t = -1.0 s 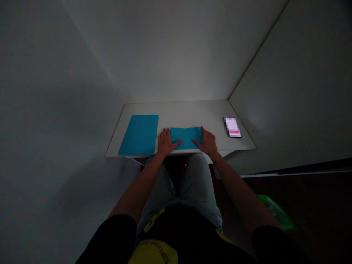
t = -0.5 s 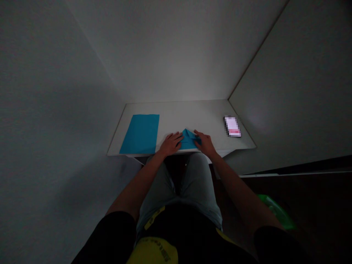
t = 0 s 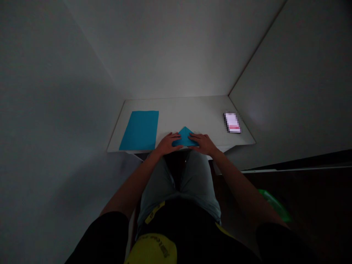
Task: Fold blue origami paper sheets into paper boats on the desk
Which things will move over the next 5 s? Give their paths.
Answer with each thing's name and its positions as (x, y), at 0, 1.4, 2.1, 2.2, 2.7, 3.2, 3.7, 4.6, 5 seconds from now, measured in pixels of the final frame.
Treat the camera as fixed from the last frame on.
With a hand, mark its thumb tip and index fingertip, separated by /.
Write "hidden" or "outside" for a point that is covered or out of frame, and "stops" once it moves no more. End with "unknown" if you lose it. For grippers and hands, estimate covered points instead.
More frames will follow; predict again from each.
blue origami paper sheet: (185, 137) (186, 138) (183, 140) (184, 137) (183, 137) (184, 145) (184, 146) (185, 147) (186, 150)
left hand: (182, 146)/(182, 139) (180, 142)/(185, 140) (173, 143)/(173, 142) (171, 136)/(170, 137) (172, 136)/(173, 132) (170, 149)/(174, 144) (169, 148)/(173, 146) (173, 146)/(172, 138) (172, 151)/(177, 147)
right hand: (189, 146)/(188, 138) (193, 140)/(187, 136) (197, 146)/(193, 142) (198, 139)/(195, 135) (194, 137)/(190, 132) (199, 145)/(194, 142) (195, 142)/(193, 139) (195, 143)/(193, 137) (199, 148)/(197, 146)

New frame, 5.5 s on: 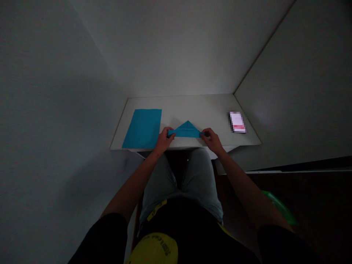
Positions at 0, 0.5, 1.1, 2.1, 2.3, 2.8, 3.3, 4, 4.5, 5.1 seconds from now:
blue origami paper sheet: (187, 131) (185, 129) (185, 128) (189, 129) (189, 130) (200, 129) (197, 131) (187, 134) (187, 133) (187, 130)
left hand: (175, 134)/(173, 131) (177, 135)/(175, 131) (176, 133)/(175, 132) (184, 133)/(185, 129) (184, 133)/(185, 126) (191, 133)/(196, 126) (190, 130)/(193, 125) (177, 134)/(179, 132) (178, 132)/(177, 130) (177, 130)/(178, 130)
right hand: (200, 135)/(201, 134) (196, 135)/(196, 131) (197, 132)/(197, 131) (197, 131)/(198, 131) (196, 132)/(197, 132) (194, 133)/(197, 128) (197, 134)/(196, 125) (196, 136)/(192, 133) (196, 134)/(194, 132) (198, 133)/(194, 131)

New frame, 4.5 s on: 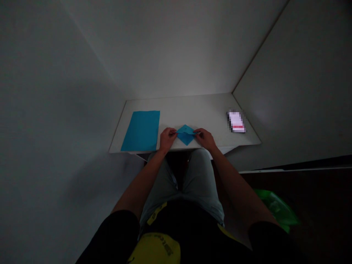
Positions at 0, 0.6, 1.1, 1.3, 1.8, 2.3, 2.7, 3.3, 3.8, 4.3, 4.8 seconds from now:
left hand: (177, 134)/(176, 131) (176, 131)/(177, 131) (177, 131)/(176, 127) (178, 134)/(177, 126) (180, 135)/(179, 131) (181, 137)/(182, 134) (180, 133)/(181, 133) (183, 138)/(183, 134) (185, 139)/(185, 130) (183, 137)/(183, 130) (181, 133)/(181, 132)
right hand: (195, 135)/(194, 132) (197, 134)/(193, 131) (196, 134)/(194, 132) (196, 135)/(194, 130) (194, 137)/(193, 130) (193, 136)/(193, 136) (194, 134)/(192, 131) (192, 128)/(193, 128) (183, 135)/(184, 127) (187, 135)/(186, 125) (188, 132)/(188, 130)

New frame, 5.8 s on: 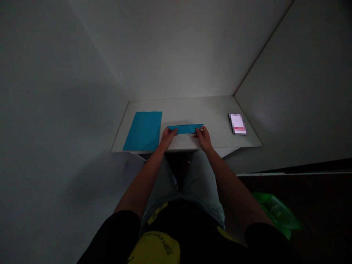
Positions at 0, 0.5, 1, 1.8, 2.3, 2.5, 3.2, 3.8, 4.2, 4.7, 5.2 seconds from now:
blue origami paper sheet: (186, 129) (183, 132) (186, 134) (219, 102) stops
blue origami paper sheet: (144, 131) (144, 131) (144, 131) (144, 131) (145, 132) (145, 132) (156, 130) (184, 137) (190, 136) (186, 132) (184, 132)
stack of blue paper sheets: hidden hidden hidden hidden hidden hidden (155, 151) (161, 149) (144, 135) stops
left hand: (178, 128)/(174, 129) (170, 123)/(172, 133) (169, 125)/(174, 130) (178, 131)/(177, 132) (144, 152)/(145, 148) (145, 154)/(146, 149) (158, 142)/(164, 142) (168, 137)/(166, 131) (150, 132)/(143, 126) (175, 142)/(175, 139) (174, 137)/(178, 130)
right hand: (196, 129)/(198, 130) (195, 129)/(195, 133) (195, 144)/(194, 143) (209, 118)/(213, 108) (192, 133)/(192, 128) (191, 135)/(191, 131) (186, 139)/(188, 127) (197, 147)/(193, 141) (203, 144)/(199, 139) (201, 139)/(199, 136) (196, 136)/(193, 129)

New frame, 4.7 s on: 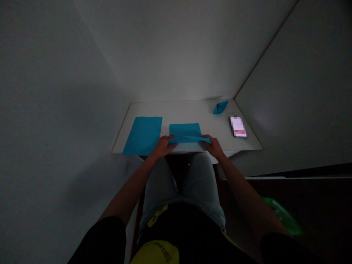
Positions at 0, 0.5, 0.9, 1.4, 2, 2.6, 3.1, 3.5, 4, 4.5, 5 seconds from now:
blue origami paper sheet: (187, 134) (185, 134) (184, 134) (185, 134) (187, 143) (187, 141) (188, 137) (188, 137) (186, 139) stops
left hand: (176, 144)/(175, 141) (175, 139)/(179, 132) (183, 137)/(181, 128) (180, 135)/(177, 125) (174, 152)/(179, 144) (183, 143)/(179, 137) (182, 143)/(187, 140) (184, 145)/(184, 141) (180, 148)/(181, 146) (177, 139)/(178, 139) (181, 152)/(182, 143)
right hand: (201, 141)/(199, 138) (197, 139)/(194, 131) (185, 136)/(184, 127) (191, 136)/(193, 126) (201, 154)/(195, 142) (193, 142)/(193, 135) (191, 146)/(190, 145) (186, 145)/(185, 138) (191, 150)/(191, 141) (195, 139)/(194, 135) (192, 146)/(190, 140)

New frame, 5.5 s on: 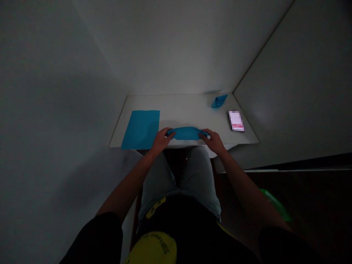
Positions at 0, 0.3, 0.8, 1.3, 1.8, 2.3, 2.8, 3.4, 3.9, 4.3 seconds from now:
blue origami paper sheet: (186, 133) (186, 134) (185, 140) (186, 144) (186, 143) (187, 148) (186, 135) (185, 128) (185, 130) (179, 132)
left hand: (174, 133)/(174, 132) (174, 131)/(172, 126) (174, 145)/(176, 136) (174, 142)/(176, 138) (174, 142)/(173, 135) (173, 143)/(176, 142) (172, 139)/(173, 137) (177, 134)/(173, 131) (175, 131)/(172, 134) (178, 135)/(173, 133)
right hand: (199, 134)/(198, 133) (196, 131)/(197, 124) (197, 146)/(192, 136) (198, 142)/(195, 138) (197, 142)/(196, 133) (199, 144)/(197, 142) (198, 138)/(198, 136) (196, 132)/(197, 129) (195, 130)/(196, 129) (185, 133)/(182, 131)

